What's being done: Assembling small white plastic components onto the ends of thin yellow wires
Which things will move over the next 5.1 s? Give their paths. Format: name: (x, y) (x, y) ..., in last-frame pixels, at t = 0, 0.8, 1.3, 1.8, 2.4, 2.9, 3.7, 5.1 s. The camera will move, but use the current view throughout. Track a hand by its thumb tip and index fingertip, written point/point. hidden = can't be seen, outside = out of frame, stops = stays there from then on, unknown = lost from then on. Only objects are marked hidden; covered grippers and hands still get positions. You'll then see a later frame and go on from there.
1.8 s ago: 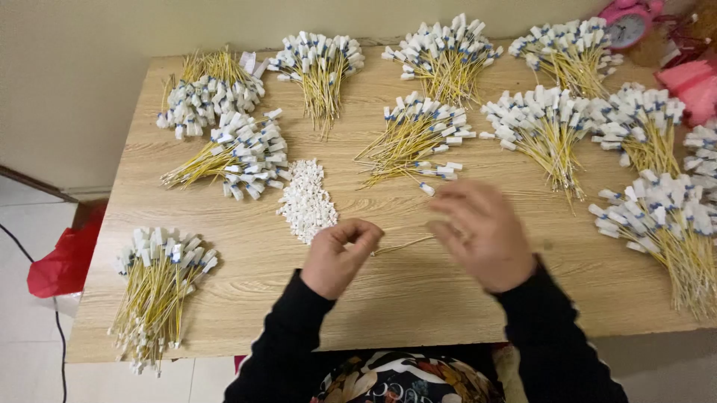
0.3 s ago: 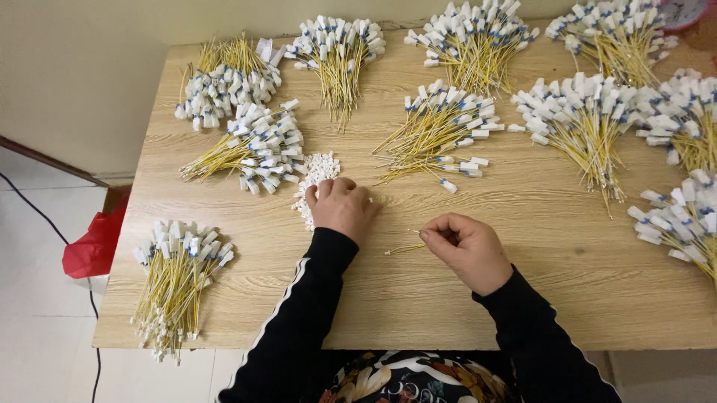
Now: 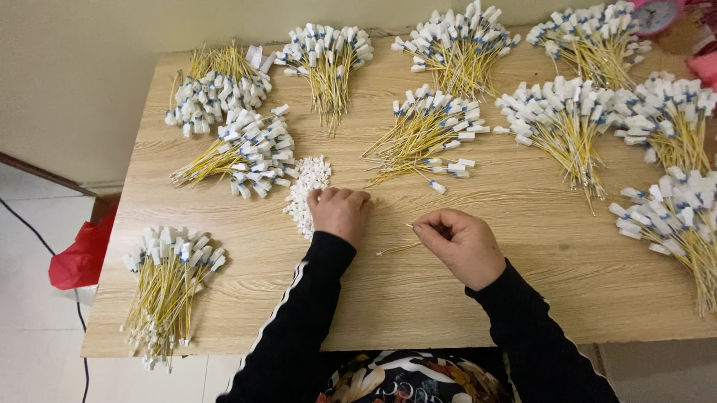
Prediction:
yellow wire with white and blue end: (435, 229) (431, 236) (427, 238) (423, 239) (431, 236) (429, 238) (415, 233) hidden
yellow wire with white and blue end: (418, 172) (418, 172) (418, 172) (418, 172) (418, 172) (418, 172) (417, 174) (421, 237)
small white plastic connector: hidden (395, 228) (398, 231) (392, 227) (396, 228) (400, 231) (377, 237) hidden
left hand: (370, 202)/(367, 197) (391, 229)/(396, 219) (393, 230)/(398, 220) (385, 228)/(392, 219) (391, 229)/(396, 221) (396, 231)/(400, 222) (384, 241)/(386, 226) (398, 243)/(399, 242)
right hand: (417, 228)/(415, 227) (413, 229)/(415, 233) (409, 230)/(409, 237) (403, 236)/(399, 235) (412, 230)/(415, 232) (414, 229)/(416, 236) (434, 191)/(438, 181) (407, 239)/(402, 238)

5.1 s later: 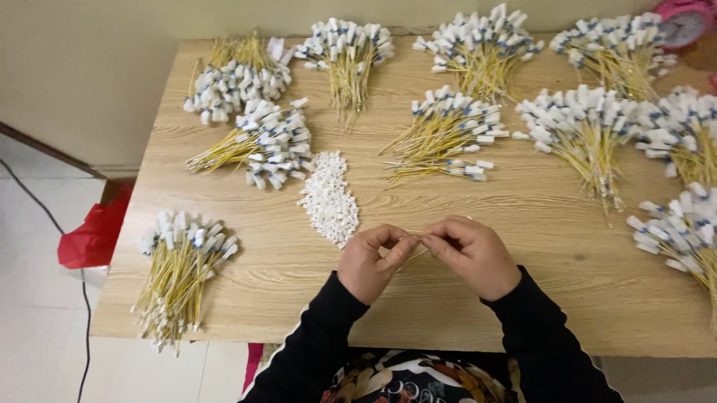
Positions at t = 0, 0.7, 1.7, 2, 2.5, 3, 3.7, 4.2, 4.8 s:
yellow wire with white and blue end: (437, 236) (453, 226) (450, 232) (451, 233) (449, 235) (446, 235) (449, 232) (439, 236) (429, 233)
small white plastic connector: hidden hidden (411, 219) (411, 222) (417, 224) (411, 221) (415, 222) (416, 228) (388, 229)
left hand: (413, 241)/(413, 241) (345, 179)/(343, 180) (405, 218)/(413, 211) (404, 219)/(414, 212) (409, 217)/(418, 213) (403, 214)/(412, 210) (408, 216)/(417, 214) (413, 225)/(420, 219) (399, 243)/(401, 243)
right hand: (423, 238)/(418, 237) (434, 227)/(433, 227) (431, 223)/(436, 229) (434, 222)/(437, 231) (436, 222)/(437, 231) (428, 230)/(424, 228) (436, 220)/(435, 226) (428, 227)/(432, 231) (486, 169)/(484, 155)

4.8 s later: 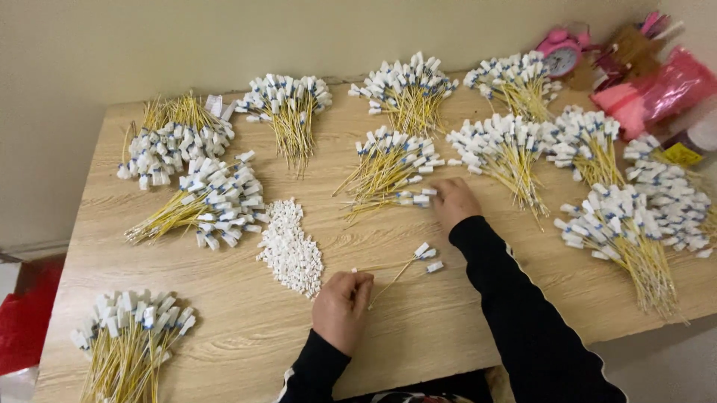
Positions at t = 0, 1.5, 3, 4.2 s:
yellow wire with white and blue end: (398, 194) (420, 254) (410, 246) (408, 258)
left hand: (369, 281)/(371, 281) (402, 254)/(401, 254) (318, 241)/(312, 241) (323, 259)/(319, 256)
right hand: (435, 196)/(430, 183) (423, 242)/(416, 231) (392, 249)/(389, 248) (390, 262)/(386, 261)

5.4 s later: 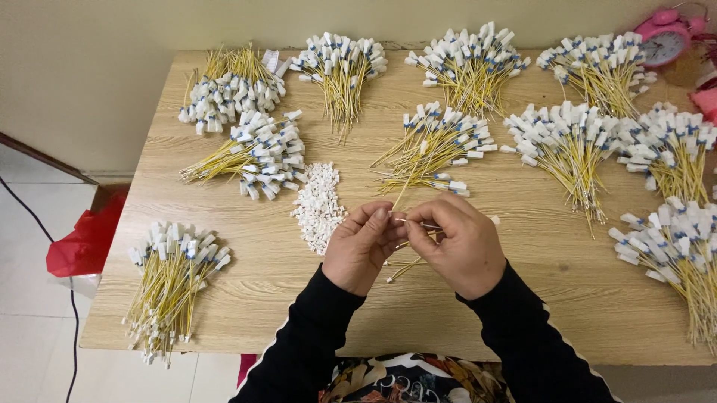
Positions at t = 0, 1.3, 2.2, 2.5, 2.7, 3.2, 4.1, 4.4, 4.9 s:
yellow wire with white and blue end: (430, 227) (424, 234) (421, 236) (428, 232) (428, 234) (429, 234) (431, 244) stops
yellow wire with white and blue end: hidden hidden hidden hidden hidden hidden (425, 182) (437, 176) (445, 219)
small white plastic connector: (392, 215) (396, 225) (394, 224) (397, 223) (397, 225) (403, 230) hidden hidden hidden
left hand: (381, 213)/(390, 206) (387, 221)/(394, 218) (384, 220)/(392, 218) (387, 220)/(395, 218) (387, 220)/(395, 218) (393, 222)/(398, 220) (389, 249)/(390, 241) (400, 234)/(399, 218) (440, 222)/(443, 214)
right hand: (409, 220)/(411, 223) (413, 222)/(412, 232) (406, 230)/(407, 230) (415, 224)/(415, 231) (414, 225)/(416, 233) (417, 225)/(421, 236) (457, 190)/(461, 180) (466, 186)/(472, 172) (467, 223)/(469, 211)

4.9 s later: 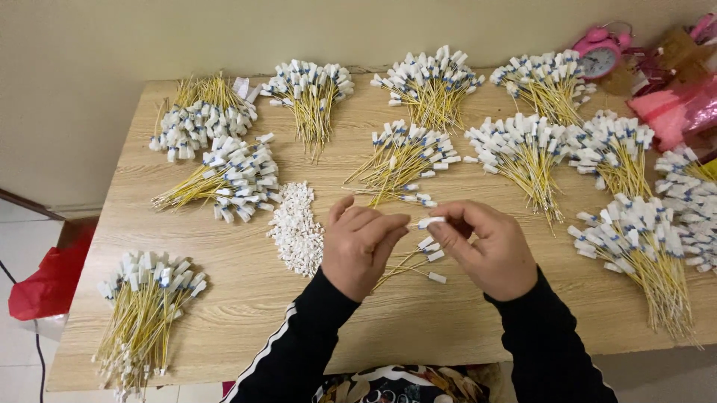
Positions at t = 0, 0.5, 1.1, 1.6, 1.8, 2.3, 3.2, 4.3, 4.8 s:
yellow wire with white and blue end: (411, 225) (400, 233) (408, 241) (409, 240) (409, 239) (404, 242) (401, 248) (404, 244) (396, 250)
small white plastic connector: hidden hidden hidden hidden (343, 222) (370, 237) (375, 245) stops
left hand: (407, 228)/(409, 221) (372, 247)/(374, 246) (367, 265)/(360, 255) (325, 230)/(319, 225) (341, 222)/(338, 219) (366, 238)/(370, 229) (372, 242)/(375, 234) (365, 239)/(371, 232) (372, 245)/(373, 235)
right hand: (431, 227)/(432, 216) (424, 214)/(431, 197) (392, 239)/(391, 243) (392, 241)/(390, 241) (390, 238)/(388, 237) (384, 240)/(387, 241) (382, 242)/(386, 247) (386, 236)/(388, 241) (380, 243)/(383, 245)

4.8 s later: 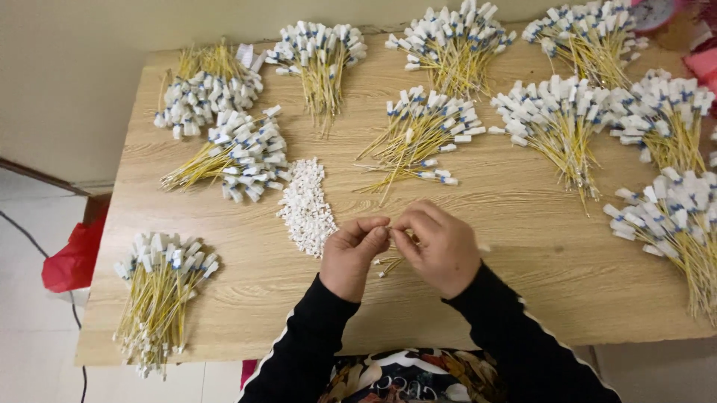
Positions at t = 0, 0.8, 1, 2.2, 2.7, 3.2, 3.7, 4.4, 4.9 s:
yellow wire with white and blue end: hidden (425, 175) (441, 180) (420, 237) (434, 229) stops
left hand: (385, 228)/(386, 217) (386, 234)/(388, 222) (405, 214)/(404, 192) (396, 240)/(395, 243) (349, 222)/(327, 199) (350, 219)/(347, 206) (355, 184)/(349, 183) (381, 209)/(389, 207) (380, 212)/(390, 207)
right hand: (395, 228)/(398, 231) (451, 191)/(455, 179) (464, 186)/(466, 172) (405, 239)/(402, 242) (416, 230)/(414, 230) (414, 232)/(412, 229) (410, 233)/(408, 229) (406, 225)/(409, 224) (408, 223)/(410, 227)

